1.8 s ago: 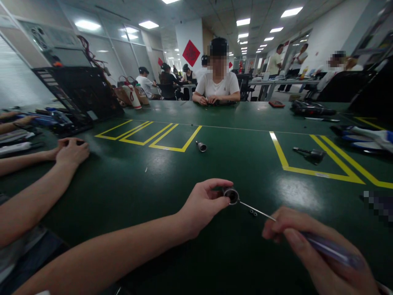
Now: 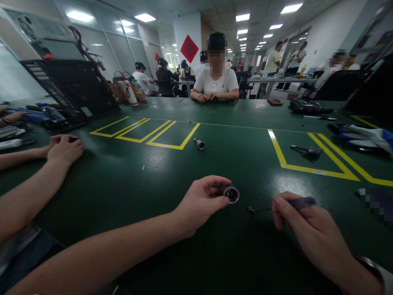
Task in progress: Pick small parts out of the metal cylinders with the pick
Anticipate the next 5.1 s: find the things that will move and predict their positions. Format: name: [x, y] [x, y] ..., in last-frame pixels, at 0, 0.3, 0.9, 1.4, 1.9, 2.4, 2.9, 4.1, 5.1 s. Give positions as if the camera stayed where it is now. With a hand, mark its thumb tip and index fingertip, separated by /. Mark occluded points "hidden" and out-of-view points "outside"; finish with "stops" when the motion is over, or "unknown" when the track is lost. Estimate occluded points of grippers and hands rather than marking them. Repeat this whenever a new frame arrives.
pick with purple handle: [286, 206] [288, 208] [286, 240] [271, 248] [292, 207] [283, 205] [286, 230] [297, 203] [263, 166]
metal cylinder with shank: [230, 194] [224, 188] [229, 197] [227, 202] [227, 196] [230, 198] [231, 198] [223, 176] [231, 155]
left hand: [233, 202]/[232, 184] [230, 192]/[232, 177] [233, 205]/[237, 185] [232, 203]/[237, 193] [230, 205]/[232, 185] [232, 202]/[232, 188] [233, 203]/[235, 189] [227, 185]/[230, 169] [243, 162]/[235, 158]
right hand: [273, 197]/[277, 224] [274, 199]/[277, 224] [271, 243]/[259, 234] [264, 244]/[246, 242] [283, 201]/[281, 224] [270, 197]/[269, 218] [273, 233]/[260, 228] [281, 199]/[270, 206] [255, 160]/[252, 171]

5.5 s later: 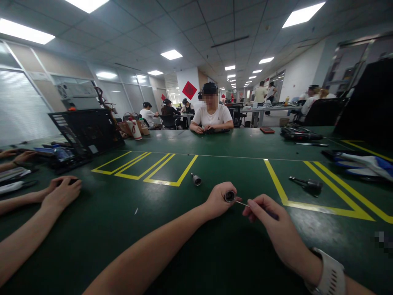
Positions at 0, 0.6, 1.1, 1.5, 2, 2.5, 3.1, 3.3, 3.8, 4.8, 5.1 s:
right hand: [247, 201]/[246, 211] [246, 206]/[244, 212] [254, 198]/[251, 204] [251, 200]/[250, 206] [253, 200]/[251, 206] [252, 200]/[249, 206] [252, 201]/[251, 207] [253, 201]/[253, 209] [253, 202]/[253, 209] [251, 205]/[250, 212] [249, 210]/[251, 219]

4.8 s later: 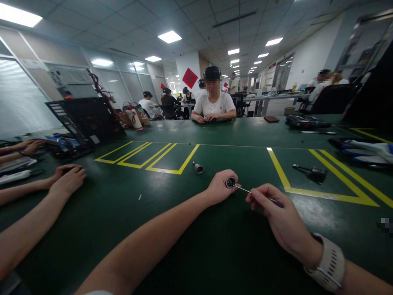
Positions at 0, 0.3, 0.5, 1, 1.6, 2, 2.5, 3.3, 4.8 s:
pick with purple handle: [258, 195] [260, 198] [259, 200] [263, 200] [260, 196] [259, 195] [258, 193] [257, 196] [267, 201]
metal cylinder with shank: [230, 182] [232, 185] [233, 187] [234, 188] [233, 186] [233, 185] [229, 189] stops
left hand: [241, 187]/[234, 185] [241, 189]/[237, 187] [242, 191]/[238, 190] [243, 192]/[238, 191] [242, 190]/[237, 189] [242, 191]/[237, 189] [233, 190]/[234, 191] stops
right hand: [252, 190]/[252, 196] [251, 195]/[252, 204] [250, 196]/[253, 207] [252, 193]/[255, 205] [254, 190]/[255, 201] [254, 188]/[256, 200] [255, 187]/[258, 198] [251, 190]/[252, 200] [258, 191]/[263, 204]

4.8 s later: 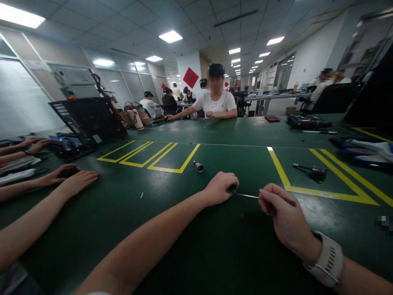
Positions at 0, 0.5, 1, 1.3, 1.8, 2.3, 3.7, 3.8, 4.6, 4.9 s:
pick with purple handle: [266, 199] [268, 198] [273, 198] [261, 201] [256, 196] [262, 199] [270, 200] [271, 200] [269, 187] [267, 187]
metal cylinder with shank: [232, 188] [233, 192] [233, 188] [233, 189] [233, 192] [234, 193] [235, 194] [235, 194] [233, 188] [231, 199]
left hand: [233, 191]/[236, 190] [241, 197]/[238, 194] [238, 194]/[237, 188] [235, 193]/[237, 189] [234, 193]/[239, 193] [235, 193]/[238, 194] [236, 192]/[238, 193] [236, 191]/[238, 193] [248, 204]/[240, 190] [248, 213]/[253, 202]
right hand: [258, 189]/[262, 202] [258, 189]/[264, 201] [267, 188]/[271, 201] [252, 196]/[254, 208] [254, 187]/[253, 198] [251, 192]/[254, 206] [259, 190]/[263, 204] [260, 190]/[264, 203] [259, 183]/[257, 182] [257, 184]/[255, 184]

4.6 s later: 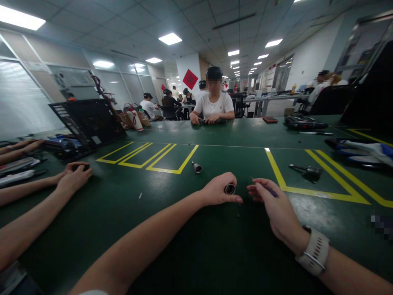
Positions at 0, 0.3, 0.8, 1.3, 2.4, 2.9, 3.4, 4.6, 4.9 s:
pick with purple handle: [263, 187] [262, 187] [265, 186] [232, 236] [315, 135] [316, 160] [309, 168] [229, 210] [248, 198]
metal cylinder with shank: [230, 188] [227, 199] [227, 195] [274, 175] hidden [285, 176] stops
metal cylinder with shank: [308, 172] [308, 172] [308, 172] [308, 172] hidden [302, 169] [298, 181] [221, 212] [231, 201]
left hand: [243, 204]/[236, 190] [243, 212]/[249, 202] [245, 212]/[246, 211] [293, 186]/[291, 186] unknown
right hand: [254, 183]/[253, 182] [252, 184]/[250, 185] [255, 183]/[253, 182] [226, 254]/[217, 258] [297, 144]/[289, 138] [297, 163]/[303, 170] [300, 174]/[302, 178] [222, 219]/[223, 223] [234, 196]/[235, 205]

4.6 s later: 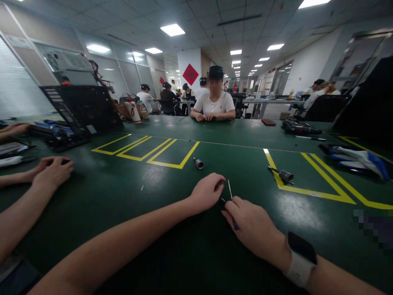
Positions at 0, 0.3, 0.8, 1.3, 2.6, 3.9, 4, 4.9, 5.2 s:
pick with purple handle: [233, 204] [253, 193] [258, 201] [287, 201] [272, 219] [276, 203] [275, 209] [277, 206] [264, 225]
metal cylinder with shank: [225, 205] [238, 195] [243, 207] [240, 206] [246, 216] [255, 226] [250, 218] [235, 210] [232, 207]
left hand: [221, 184]/[225, 182] [238, 194]/[238, 189] [245, 220]/[247, 191] [244, 217]/[239, 192] [248, 228]/[247, 203] [258, 237]/[259, 215] [254, 229]/[253, 207] [240, 215]/[236, 198] [237, 213]/[233, 196]
right hand: [226, 212]/[226, 216] [240, 190]/[240, 199] [250, 198]/[242, 197] [272, 192]/[259, 197] [257, 217]/[264, 235] [265, 206]/[271, 208] [265, 209]/[271, 210] [269, 205]/[272, 208] [250, 229]/[255, 231]

